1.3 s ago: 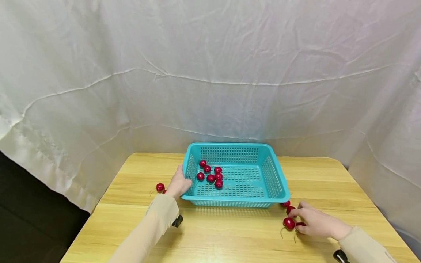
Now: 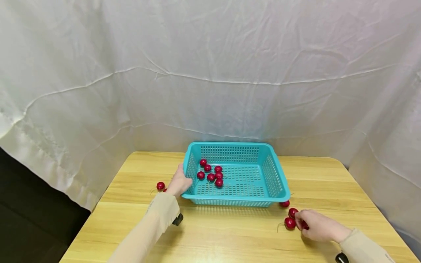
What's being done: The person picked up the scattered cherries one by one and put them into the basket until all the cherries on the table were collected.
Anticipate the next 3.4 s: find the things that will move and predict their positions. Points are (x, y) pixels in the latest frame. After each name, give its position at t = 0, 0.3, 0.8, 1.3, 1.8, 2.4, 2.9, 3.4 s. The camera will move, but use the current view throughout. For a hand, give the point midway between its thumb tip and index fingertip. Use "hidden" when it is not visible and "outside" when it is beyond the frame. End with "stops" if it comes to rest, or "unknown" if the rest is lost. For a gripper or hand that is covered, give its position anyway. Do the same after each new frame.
red cherry: (305, 225) (306, 224) (309, 220) (310, 213) (301, 200) (277, 177) (256, 163) (243, 157)
right hand: (304, 230) (306, 229) (308, 225) (305, 218) (294, 205) (270, 182) (250, 167) (238, 160)

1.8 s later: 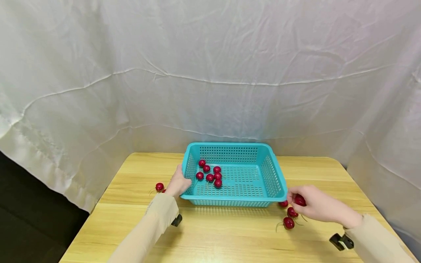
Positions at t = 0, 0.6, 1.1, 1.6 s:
red cherry: (299, 199) (276, 177) (254, 164) (241, 157)
right hand: (292, 205) (269, 182) (248, 167) (237, 160)

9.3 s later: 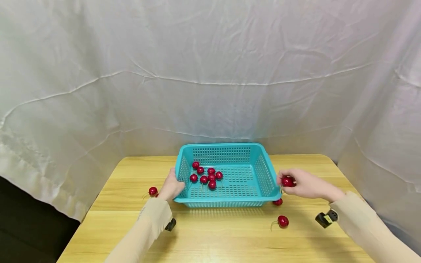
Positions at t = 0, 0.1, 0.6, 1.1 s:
red cherry: (288, 181) (281, 177) (251, 158) (231, 156)
right hand: (282, 187) (276, 184) (246, 163) (228, 160)

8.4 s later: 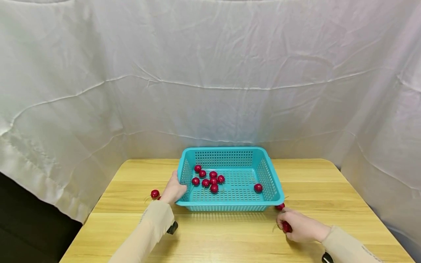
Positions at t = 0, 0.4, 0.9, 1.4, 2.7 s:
red cherry: (287, 227) (294, 222) (303, 196) (275, 169) (231, 154)
right hand: (287, 232) (294, 229) (297, 202) (268, 175) (224, 158)

